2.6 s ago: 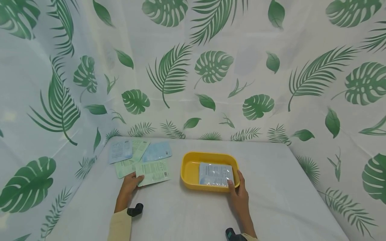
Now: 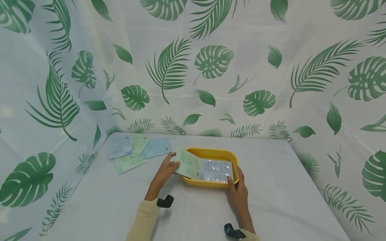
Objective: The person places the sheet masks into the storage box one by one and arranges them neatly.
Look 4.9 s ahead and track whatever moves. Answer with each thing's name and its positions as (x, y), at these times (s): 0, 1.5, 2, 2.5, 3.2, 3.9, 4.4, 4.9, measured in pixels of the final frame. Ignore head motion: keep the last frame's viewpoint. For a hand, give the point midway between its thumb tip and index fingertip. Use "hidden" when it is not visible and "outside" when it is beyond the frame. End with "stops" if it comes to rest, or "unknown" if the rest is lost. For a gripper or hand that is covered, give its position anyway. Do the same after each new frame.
light green sheet mask packet: (188, 165) (209, 171) (214, 171) stops
left hand: (186, 157) (203, 170) stops

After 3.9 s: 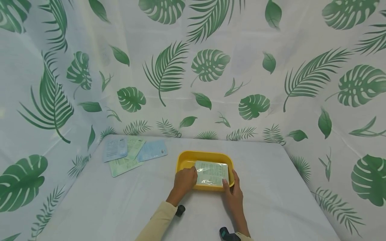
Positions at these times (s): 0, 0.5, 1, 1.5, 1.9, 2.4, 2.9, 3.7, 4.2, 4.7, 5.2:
left hand: (202, 172) (202, 172) (202, 171) (203, 171) (202, 171) (203, 171) (203, 171) (148, 168) (134, 167) (130, 168) (131, 171)

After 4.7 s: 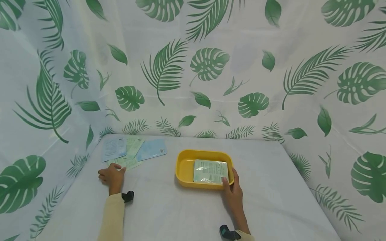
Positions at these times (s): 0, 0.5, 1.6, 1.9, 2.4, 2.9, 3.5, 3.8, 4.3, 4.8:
light green sheet mask packet: (125, 162) (127, 165) (135, 179) (134, 179) (137, 176) (150, 169) (191, 167) (194, 167) (206, 172) (208, 173)
left hand: (129, 168) (130, 170) (135, 175) (134, 175) (135, 172) (148, 163) (188, 159) (195, 160) (202, 168) (198, 167)

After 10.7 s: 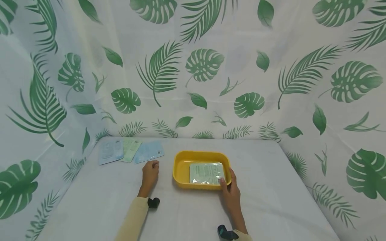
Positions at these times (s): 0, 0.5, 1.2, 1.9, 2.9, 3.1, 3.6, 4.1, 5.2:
blue and yellow sheet mask packet: (149, 151) (149, 151) (147, 157) (146, 156) (147, 159) (149, 160) (141, 177) (144, 177) (192, 163)
left hand: (165, 163) (145, 159) (151, 168) (150, 166) (144, 164) (145, 161) (141, 161) (144, 164) (190, 159)

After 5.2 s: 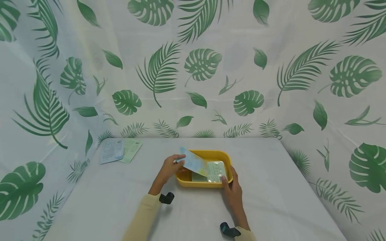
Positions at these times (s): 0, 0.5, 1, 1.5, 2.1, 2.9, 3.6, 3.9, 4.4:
blue and yellow sheet mask packet: (192, 162) (208, 170) stops
left hand: (191, 158) (198, 169) (206, 168) (209, 170) (208, 167) (201, 163) (208, 171) (207, 171) (203, 162)

